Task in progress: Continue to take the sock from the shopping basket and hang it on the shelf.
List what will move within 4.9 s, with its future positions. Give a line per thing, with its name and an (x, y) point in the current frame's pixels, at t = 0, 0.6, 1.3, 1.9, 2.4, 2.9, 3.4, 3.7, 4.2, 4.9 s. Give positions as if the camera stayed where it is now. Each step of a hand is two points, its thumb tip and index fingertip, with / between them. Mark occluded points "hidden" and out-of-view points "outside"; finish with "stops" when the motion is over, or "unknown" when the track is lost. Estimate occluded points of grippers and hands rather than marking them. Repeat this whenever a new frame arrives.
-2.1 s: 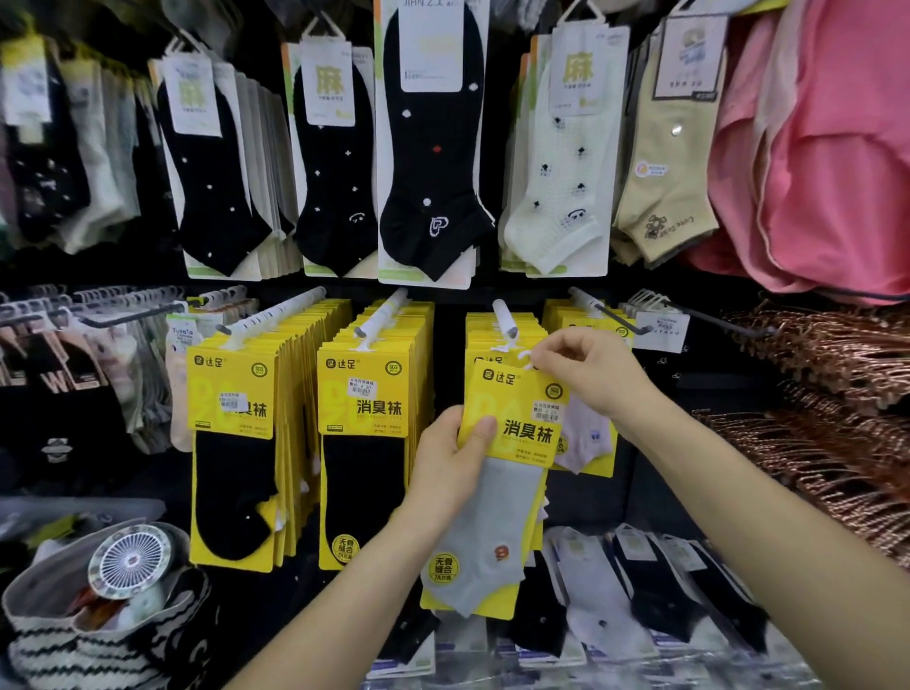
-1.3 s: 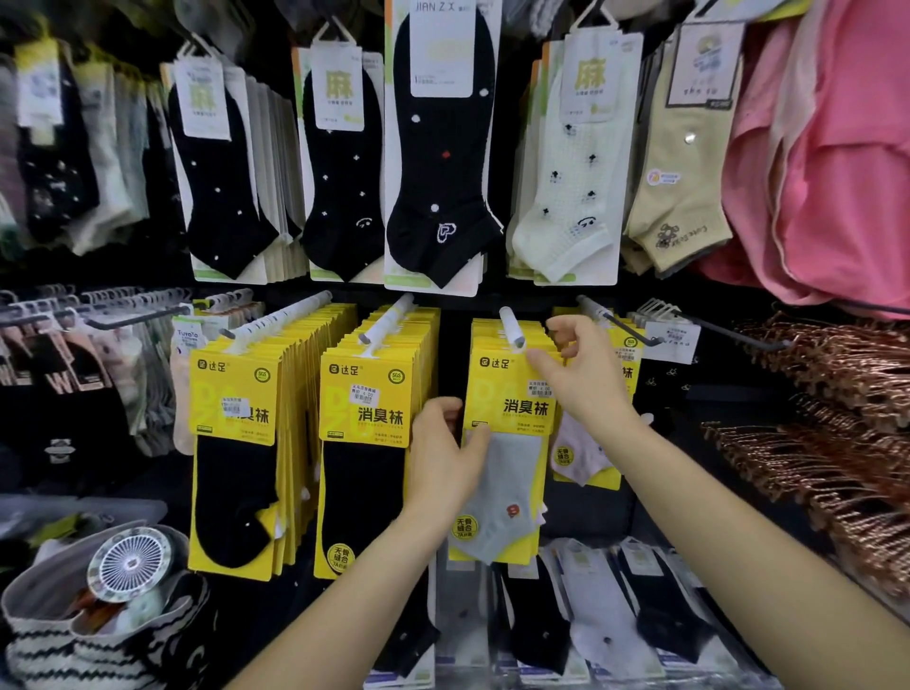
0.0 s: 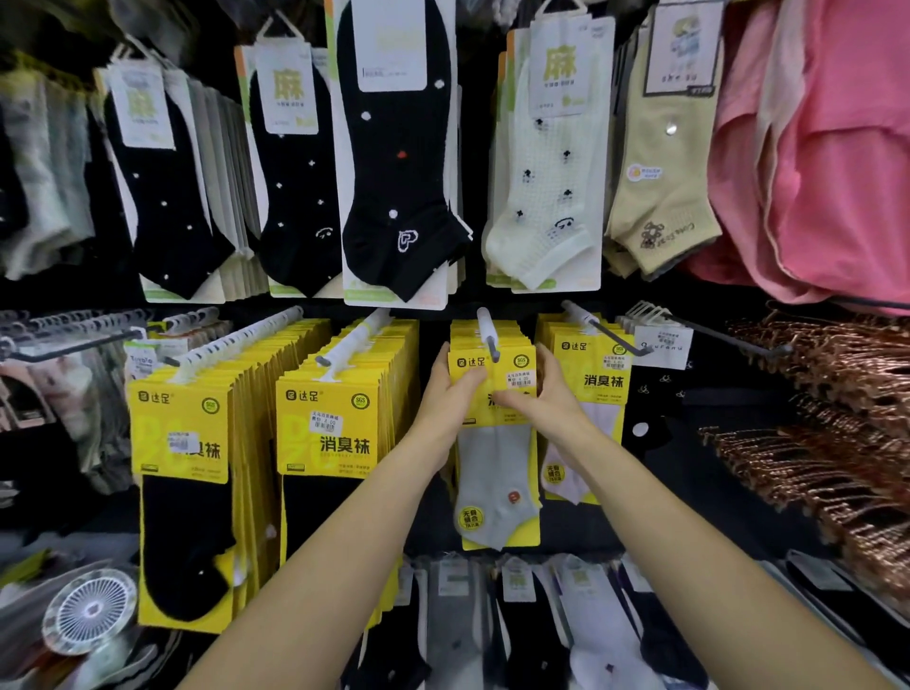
gray socks on yellow card: (496, 447) (485, 530) (485, 530) (485, 530) (485, 530) (485, 530) (485, 530) (485, 530) (485, 530) hidden
beige socks on yellow card: hidden outside outside outside outside outside outside (520, 614) (516, 470) (502, 388)
white socks on yellow card: hidden hidden hidden hidden hidden hidden outside (442, 614) (428, 561) (460, 562)
left hand: (482, 371)/(466, 343) outside outside outside outside outside (454, 642)/(441, 613) (448, 505)/(435, 494) (417, 447)/(410, 427) (447, 438)/(439, 433)
right hand: (491, 401)/(531, 350) outside outside outside outside outside (517, 649)/(518, 639) (537, 520)/(535, 512) (525, 390)/(526, 391) (463, 438)/(498, 446)

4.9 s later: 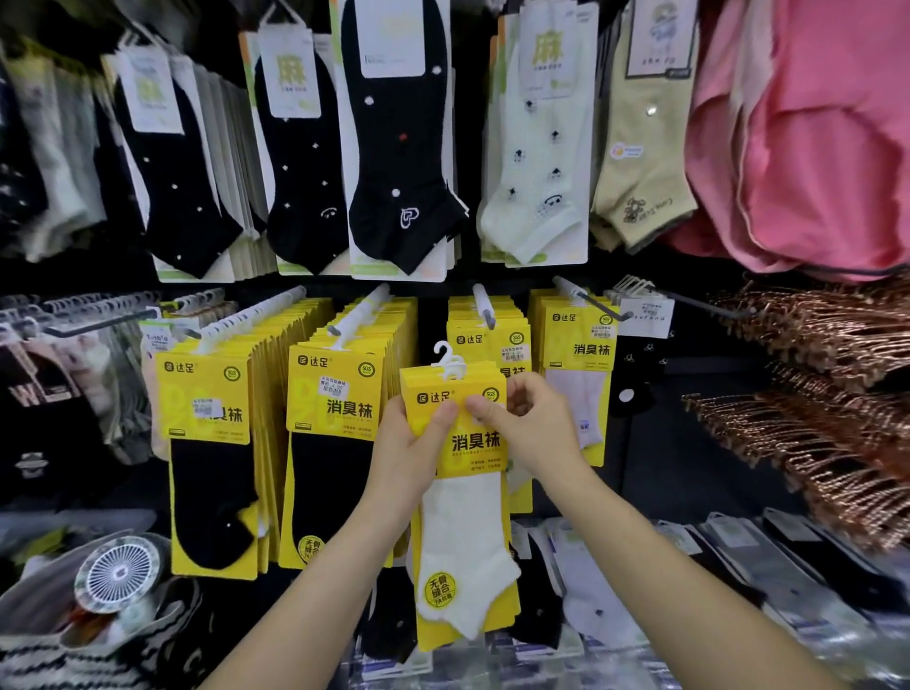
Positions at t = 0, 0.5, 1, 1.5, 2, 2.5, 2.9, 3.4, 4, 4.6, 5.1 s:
white socks on yellow card: (462, 505) (514, 485) (514, 423) (501, 418) (501, 418) hidden hidden hidden hidden hidden hidden
black socks on yellow card: hidden (452, 499) (411, 506) (428, 501) (500, 502) (492, 451) (502, 446) (502, 446) hidden hidden hidden
lilac socks on yellow card: hidden hidden hidden hidden (424, 508) (402, 509) (416, 509) (461, 501) (495, 446) (515, 463) hidden
second gray socks on yellow card: hidden hidden hidden hidden hidden hidden hidden hidden (399, 491) (454, 492) (500, 451)
second lilac socks on yellow card: hidden hidden hidden hidden hidden hidden hidden hidden hidden (400, 393) (398, 476)
left hand: (449, 397)/(441, 393) (428, 393)/(429, 388) (379, 397)/(382, 391) (409, 388)/(409, 383) (411, 393)/(423, 390) (365, 397)/(376, 400) (386, 394)/(399, 395) (409, 397)/(419, 394) (363, 397)/(376, 398) (424, 390)/(426, 387) (363, 394)/(379, 396)
right hand: (463, 397)/(494, 405) (525, 374)/(529, 373) (505, 328)/(523, 323) (505, 342)/(520, 343) (509, 377)/(517, 377) (510, 333)/(516, 335) (509, 343)/(531, 349) (484, 384)/(490, 391) (516, 339)/(520, 344) (491, 374)/(493, 387) (527, 340)/(529, 352)

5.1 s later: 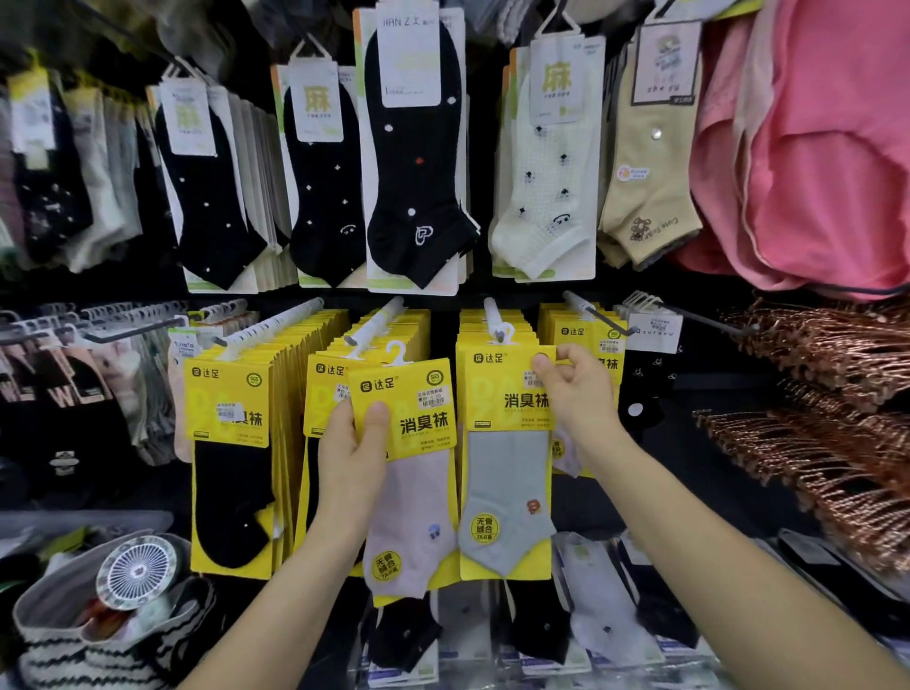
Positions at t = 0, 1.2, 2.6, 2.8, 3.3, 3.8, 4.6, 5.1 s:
second lilac socks on yellow card: (408, 481) (504, 465) (498, 454) stops
left hand: (377, 401)/(391, 404) (469, 419)/(462, 406) (448, 311)/(478, 318) (445, 312)/(476, 320) (440, 343)/(476, 345) (390, 407)/(423, 383) (317, 432)/(341, 427) (323, 435)/(344, 426)
right hand: (535, 353)/(537, 364) (520, 361)/(533, 389) (524, 334)/(530, 347) (531, 327)/(511, 341) (568, 339)/(535, 345) (577, 390)/(558, 379) (360, 455)/(400, 412) (356, 464)/(389, 420)

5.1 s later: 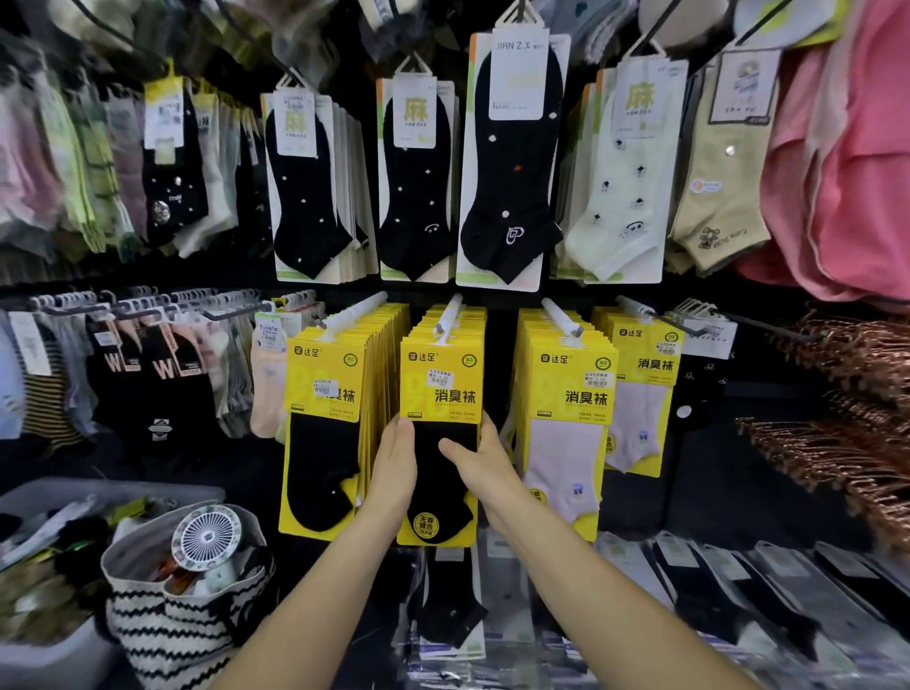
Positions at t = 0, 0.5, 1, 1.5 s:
left hand: (406, 415)/(418, 409) (283, 403)/(310, 381) (291, 425)/(321, 420) (279, 445)/(300, 450)
right hand: (438, 442)/(462, 405) (378, 451)/(399, 410) (327, 470)/(367, 427) (320, 489)/(362, 430)

